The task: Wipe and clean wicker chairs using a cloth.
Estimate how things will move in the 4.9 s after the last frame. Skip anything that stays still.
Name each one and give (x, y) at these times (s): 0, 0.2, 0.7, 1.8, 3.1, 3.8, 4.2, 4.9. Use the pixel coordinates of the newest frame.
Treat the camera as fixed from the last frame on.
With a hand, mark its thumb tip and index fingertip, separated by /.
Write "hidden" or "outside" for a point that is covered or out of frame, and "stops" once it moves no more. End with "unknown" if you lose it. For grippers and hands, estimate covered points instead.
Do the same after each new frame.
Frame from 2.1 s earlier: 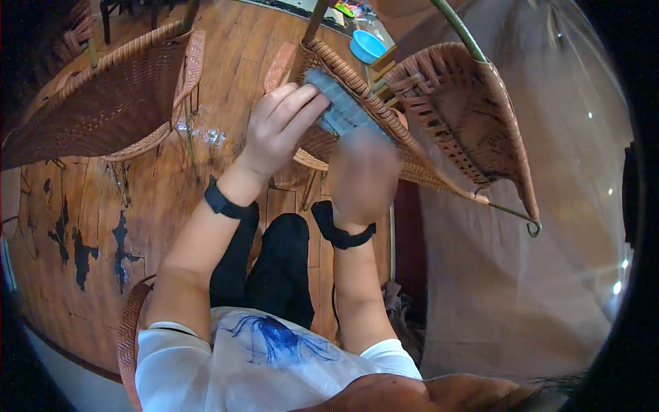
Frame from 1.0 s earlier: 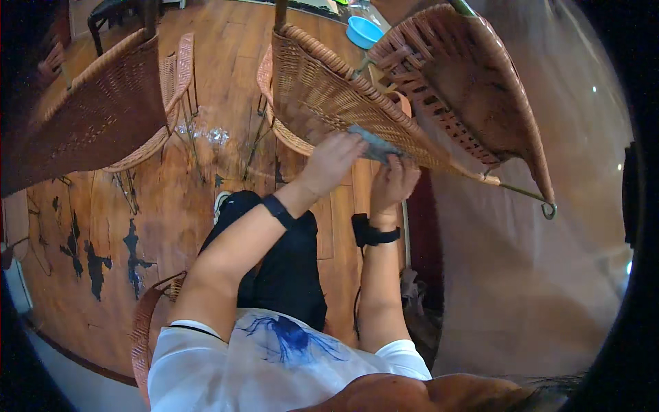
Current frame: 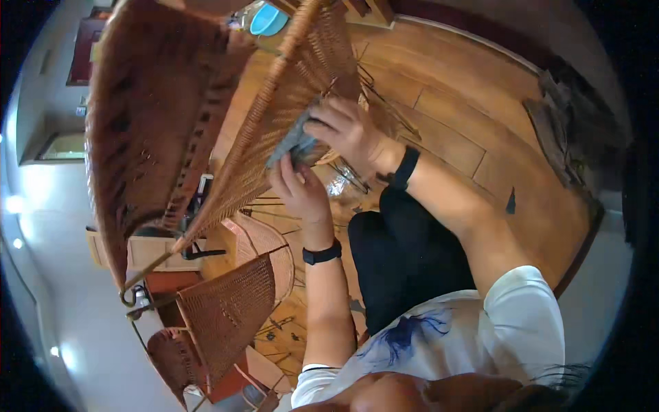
grey striped cloth: (295, 140) (321, 92) (333, 114) (336, 117) (290, 164) (316, 136) (298, 164) (328, 134)
left hand: (293, 168)/(279, 158) (323, 125)/(309, 105) (326, 143)/(323, 127) (324, 135)/(315, 137) (282, 178)/(272, 179) (305, 153)/(300, 159) (288, 177)/(281, 181) (321, 150)/(312, 155)
right hand: (316, 140)/(306, 131) (342, 82)/(334, 72) (347, 111)/(343, 106) (348, 119)/(344, 102) (300, 168)/(290, 160) (331, 135)/(327, 132) (312, 168)/(306, 163) (340, 131)/(336, 127)

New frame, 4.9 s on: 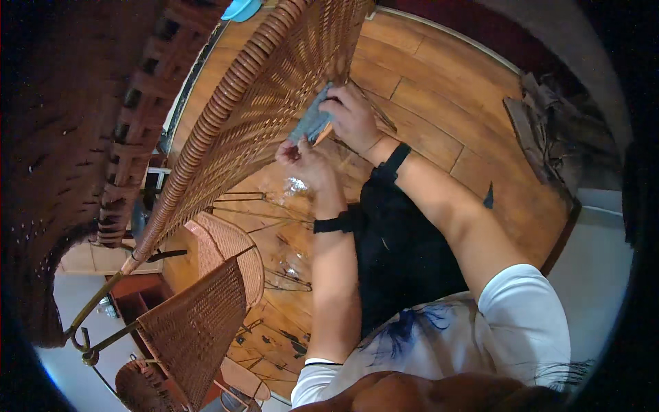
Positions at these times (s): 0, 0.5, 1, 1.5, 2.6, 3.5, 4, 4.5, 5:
grey striped cloth: (313, 117) (275, 160) (305, 134) (299, 143) (325, 86) (334, 80) (331, 83) (328, 110) (328, 95)
left hand: (302, 136)/(291, 141) (267, 170)/(257, 172) (293, 148)/(281, 151) (288, 157)/(278, 159) (321, 111)/(316, 109) (323, 107)/(322, 100) (318, 104)/(310, 103) (319, 130)/(312, 130) (317, 117)/(309, 118)
right hand: (328, 113)/(324, 109) (294, 162)/(287, 156) (318, 130)/(314, 125) (317, 141)/(312, 134) (349, 78)/(348, 74) (357, 73)/(355, 66) (353, 75)/(351, 65) (344, 99)/(340, 96) (347, 84)/(345, 81)

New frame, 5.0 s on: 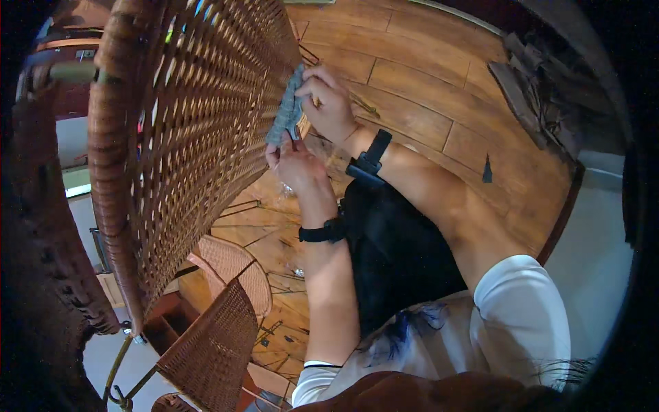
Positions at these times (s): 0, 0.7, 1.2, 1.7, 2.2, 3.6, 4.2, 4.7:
grey striped cloth: (287, 108) (244, 188) (231, 197) (355, 89) outside (318, 105) (310, 178) (326, 219)
wicker armchair with headrest: (211, 129) (211, 129) (211, 129) (211, 129) (223, 164) (214, 199) (207, 201) (218, 207)
left hand: (282, 133)/(274, 134) (238, 198)/(233, 192) (227, 205)/(222, 202) (218, 252)/(208, 247) (187, 236)/(170, 258) (268, 195)/(262, 191) (220, 250)/(223, 249) (291, 272)/(300, 235)
right hand: (304, 93)/(300, 91) (257, 198)/(249, 194) (254, 197)/(250, 193) (364, 57)/(363, 52) outside (332, 72)/(333, 70) (329, 159)/(328, 156) (351, 188)/(338, 187)

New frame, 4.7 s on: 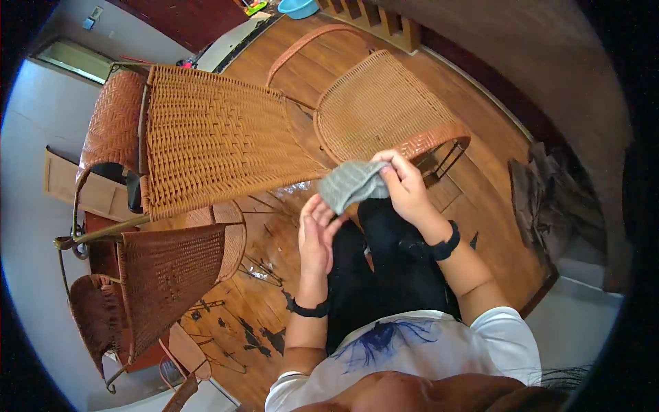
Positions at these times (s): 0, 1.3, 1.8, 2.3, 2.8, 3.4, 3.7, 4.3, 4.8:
grey striped cloth: (352, 183) (368, 215) (358, 171) (414, 148) (367, 170) (405, 151) (408, 147) (460, 130) (468, 139)
left hand: (301, 214)/(319, 194) (344, 223)/(335, 213) (346, 184)/(343, 168) (402, 168)/(398, 149) (365, 188)/(355, 172) (395, 174)/(391, 151) (402, 167)/(399, 144) (457, 141)/(455, 120) (466, 144)/(466, 125)
right hand: (381, 168)/(373, 163) (391, 211)/(382, 187) (373, 172)/(368, 159) (428, 149)/(423, 138) (382, 185)/(374, 168) (417, 165)/(412, 149) (423, 158)/(419, 142) (465, 139)/(464, 129) (464, 142)/(460, 135)

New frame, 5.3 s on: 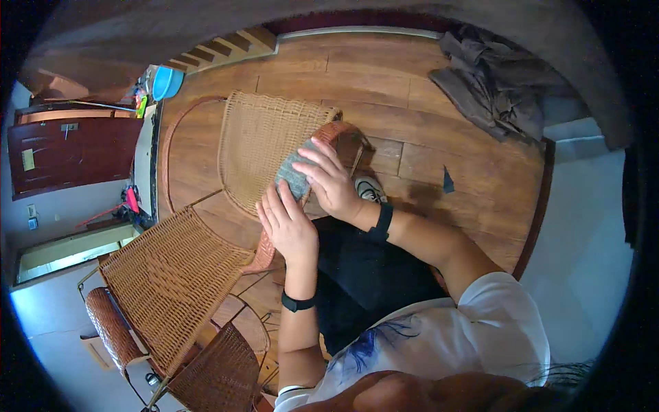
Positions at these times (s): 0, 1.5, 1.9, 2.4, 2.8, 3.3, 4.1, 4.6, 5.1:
grey striped cloth: (295, 173) (285, 201) (266, 250) (275, 238) (303, 172) (300, 179) (296, 188) (279, 244) (273, 246)
left hand: (298, 199)/(281, 181) (282, 221)/(272, 210) (270, 253)/(253, 252) (280, 239)/(256, 230) (295, 179)/(282, 166) (345, 126)/(333, 115) (291, 196)/(278, 181) (280, 247)/(262, 240) (258, 286)/(236, 289)
right hand: (309, 174)/(299, 164) (295, 205)/(285, 199) (275, 253)/(267, 249) (280, 236)/(272, 232) (308, 167)/(299, 160) (346, 126)/(340, 115) (294, 181)/(285, 167) (272, 241)/(263, 232) (281, 228)/(274, 223)

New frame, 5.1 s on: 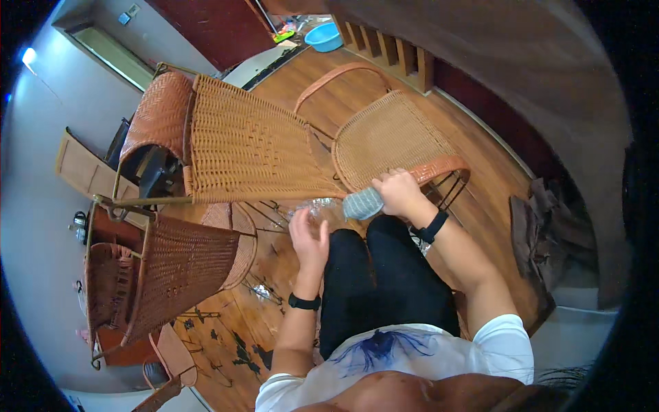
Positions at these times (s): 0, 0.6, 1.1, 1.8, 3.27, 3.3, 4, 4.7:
grey striped cloth: (362, 204) (365, 206) (373, 217) (389, 211) (395, 214) (397, 214) (410, 263) (324, 191)
wicker armchair with headrest: (273, 154) (277, 156) (286, 149) (295, 134) (331, 126) (333, 122) (334, 149) (323, 96)
left hand: (323, 223)/(306, 208) (309, 195)/(315, 198) (317, 197)/(320, 206) (109, 236)/(89, 227) (229, 271)/(209, 258) (259, 262)/(238, 245) (343, 231)/(334, 221) (299, 200)/(279, 180)
right hand: (383, 197)/(381, 189) (385, 203)/(384, 193) (395, 217)/(394, 208) (404, 215)/(405, 201) (418, 220)/(419, 210) (419, 221)/(420, 211) (420, 279)/(430, 251) (363, 210)/(321, 166)

